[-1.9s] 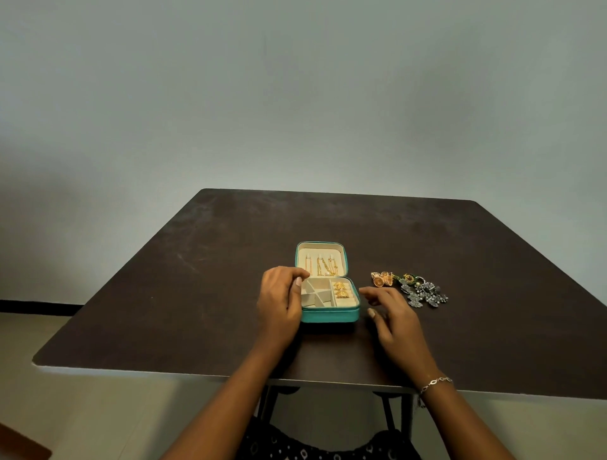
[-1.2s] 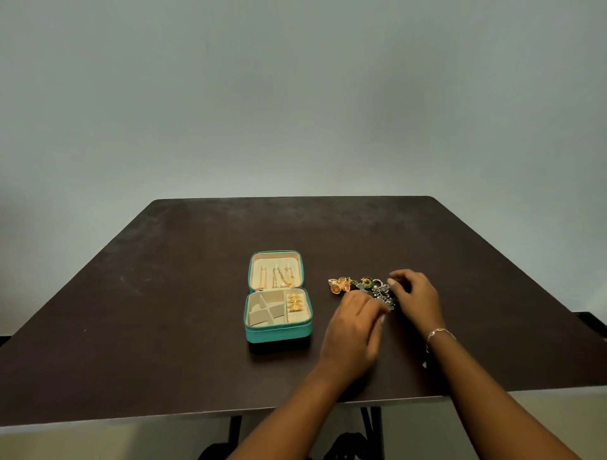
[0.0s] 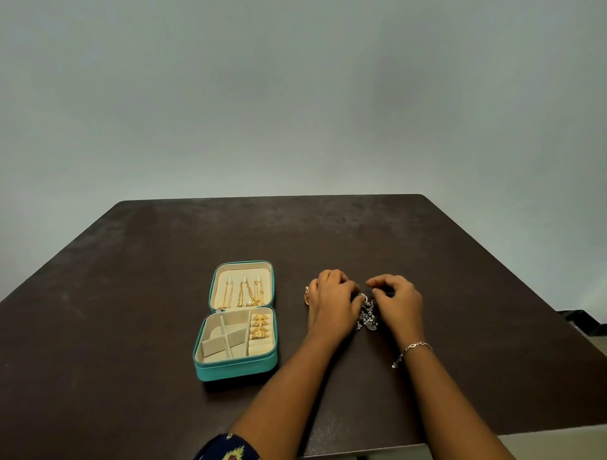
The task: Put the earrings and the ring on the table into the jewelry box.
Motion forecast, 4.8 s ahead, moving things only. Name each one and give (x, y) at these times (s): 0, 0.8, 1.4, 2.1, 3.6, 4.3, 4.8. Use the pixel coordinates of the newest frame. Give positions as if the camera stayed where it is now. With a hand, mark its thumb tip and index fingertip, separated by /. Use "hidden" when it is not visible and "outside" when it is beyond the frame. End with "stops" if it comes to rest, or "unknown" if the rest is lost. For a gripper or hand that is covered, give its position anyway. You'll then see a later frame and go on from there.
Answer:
silver ring: (363, 297) (358, 278) (352, 288) (274, 340) (257, 355) (257, 355) (256, 345)
left hand: (364, 289)/(359, 284) (351, 272)/(352, 272) (343, 287)/(348, 262) (239, 343)/(233, 320) (244, 362)/(247, 351) (244, 361)/(247, 344) (241, 358)/(250, 334)
right hand: (378, 291)/(365, 285) (359, 284)/(357, 277) (355, 291)/(353, 289) (276, 341)/(274, 338) (286, 358)/(266, 354) (293, 366)/(265, 345) (286, 364)/(260, 340)

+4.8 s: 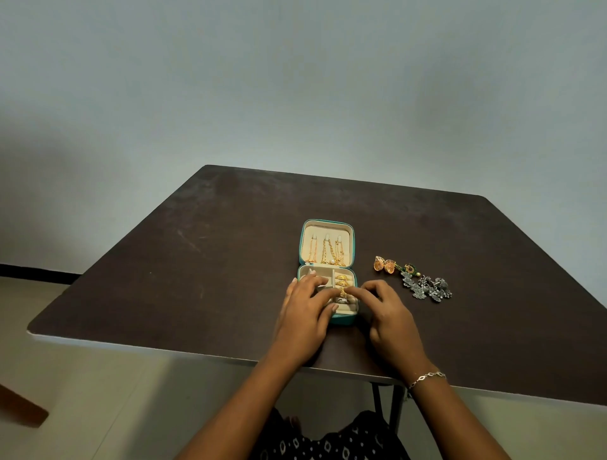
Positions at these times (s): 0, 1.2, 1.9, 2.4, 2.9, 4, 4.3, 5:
dark silver dangling earring: hidden hidden (448, 293) (459, 290) (465, 296) (452, 290) (453, 292) (458, 290)
left hand: (332, 298)/(338, 283) (377, 310)/(377, 284) (420, 300)/(418, 292) (443, 299)/(442, 286) (450, 287)/(443, 281) (454, 295)/(452, 283) (452, 295)/(450, 287) (433, 285)/(449, 274)
right hand: (370, 309)/(347, 288) (441, 316)/(440, 292) (455, 296)/(453, 295) (469, 288)/(467, 286) (470, 290)/(471, 284) (456, 294)/(456, 287) (454, 295)/(457, 284) (466, 285)/(465, 280)

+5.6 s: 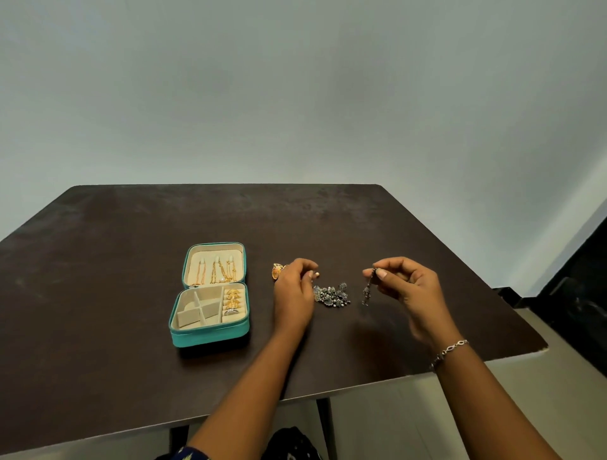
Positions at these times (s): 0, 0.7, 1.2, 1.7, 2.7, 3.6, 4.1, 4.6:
dark silver dangling earring: (367, 289) (376, 294) (376, 301) (373, 300) (366, 314) (366, 314) (369, 312) (363, 295)
dark silver dangling earring: (340, 297) (340, 297) (337, 289) (342, 298) (342, 298) (342, 297) (341, 264) (329, 270)
left hand: (306, 273)/(317, 269) (324, 297)/(327, 293) (331, 271)/(334, 270) (331, 269)/(333, 272) (283, 281)/(296, 274) (341, 276)/(342, 278) (343, 247)/(346, 246) (325, 246)/(335, 247)
right hand: (376, 272)/(374, 266) (381, 272)/(375, 268) (377, 275)/(374, 276) (377, 279)/(363, 276) (371, 302)/(363, 293) (372, 301)/(363, 292) (372, 297)/(365, 286) (373, 275)/(365, 272)

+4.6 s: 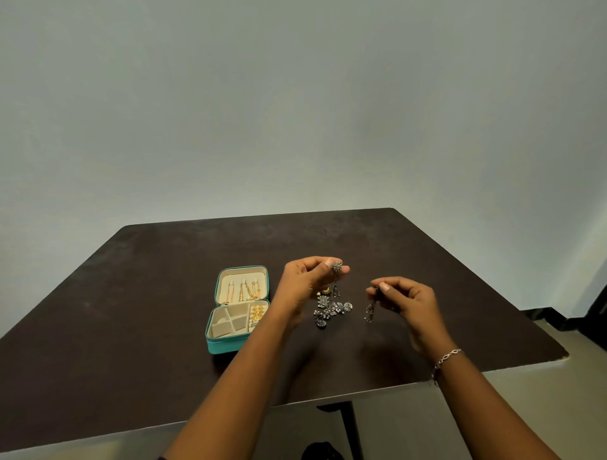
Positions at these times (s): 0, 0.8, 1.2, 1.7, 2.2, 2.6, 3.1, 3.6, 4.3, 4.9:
dark silver dangling earring: (372, 304) (315, 295) (246, 285) (219, 296) (227, 312) (230, 315) (229, 323) (229, 328) (226, 335) (227, 333)
dark silver dangling earring: (336, 280) (233, 298) (189, 309) (180, 307) (189, 313) (203, 319) (204, 322) (197, 311) (207, 318) (218, 331)
left hand: (333, 261)/(343, 261) (236, 280)/(248, 271) (198, 289)/(207, 280) (188, 289)/(194, 281) (197, 292)/(204, 282) (210, 302)/(214, 295) (215, 304)/(215, 296) (205, 293)/(208, 284) (219, 300)/(218, 293) (233, 317)/(230, 309)
right hand: (380, 287)/(372, 283) (353, 253)/(327, 270) (284, 240)/(260, 261) (242, 258)/(228, 274) (233, 296)/(233, 289) (243, 292)/(237, 290) (238, 302)/(235, 302) (239, 306)/(235, 307) (240, 307)/(233, 311) (237, 293)/(236, 299)

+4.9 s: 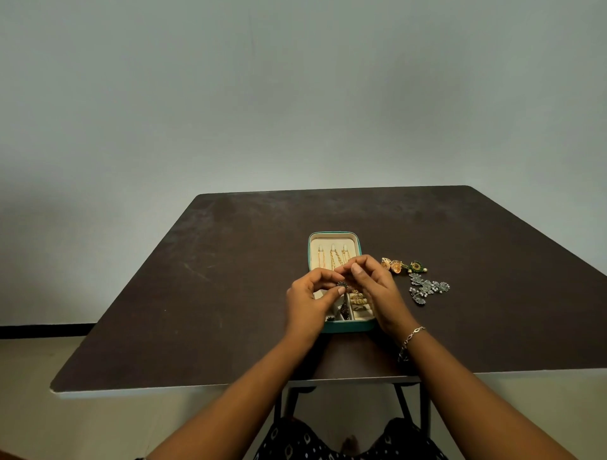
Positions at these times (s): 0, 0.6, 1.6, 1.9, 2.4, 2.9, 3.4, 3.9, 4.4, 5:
dark silver dangling earring: (336, 301) (328, 299) (330, 300) (334, 297) (342, 301) (344, 311) stops
left hand: (344, 288)/(346, 280) (325, 286)/(327, 284) (325, 287)/(328, 284) (331, 279)/(331, 276) (342, 286)/(342, 284) (343, 300)/(342, 299) (343, 304)/(345, 298) (324, 307)/(344, 302) (390, 299)/(403, 289) (419, 303)/(429, 298)
right hand: (348, 265)/(341, 270) (331, 309)/(330, 308) (342, 298)/(343, 301) (355, 299)/(342, 292) (359, 296)/(345, 280) (362, 296)/(345, 278) (392, 298)/(376, 286) (418, 302)/(403, 291) (449, 293)/(443, 281) (450, 286)/(444, 275)

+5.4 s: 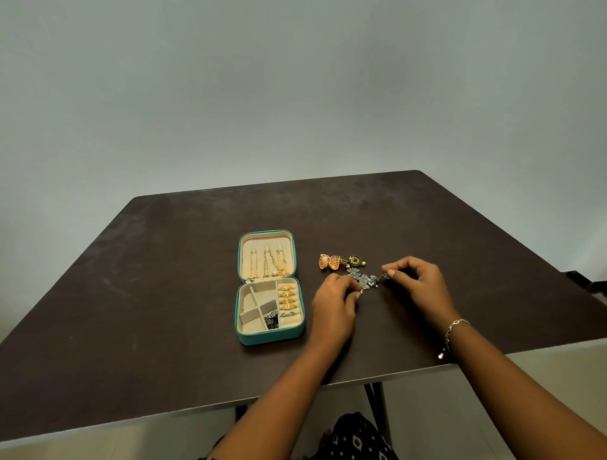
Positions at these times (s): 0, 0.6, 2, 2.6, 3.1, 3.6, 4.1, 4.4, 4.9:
silver round-stud drop earring: (380, 279) (391, 283) (403, 266) (402, 263) (395, 270) (388, 269) (375, 270) (332, 277) (275, 285)
silver round-stud drop earring: (358, 294) (352, 292) (366, 249) (356, 250) (361, 249) (359, 250) (332, 256) (297, 268) (240, 277)
left hand: (354, 292)/(358, 288) (347, 281)/(357, 285) (361, 228)/(374, 232) (362, 237)/(367, 233) (360, 236)/(364, 233) (360, 234)/(365, 234) (333, 237)/(340, 235) (295, 241)/(302, 238) (240, 259)/(247, 256)
right hand: (390, 272)/(385, 272) (399, 267)/(397, 269) (409, 248)/(403, 242) (410, 242)/(404, 241) (399, 246)/(393, 245) (394, 248)/(387, 246) (407, 213)/(368, 251) (365, 217)/(334, 253) (276, 265)/(268, 264)

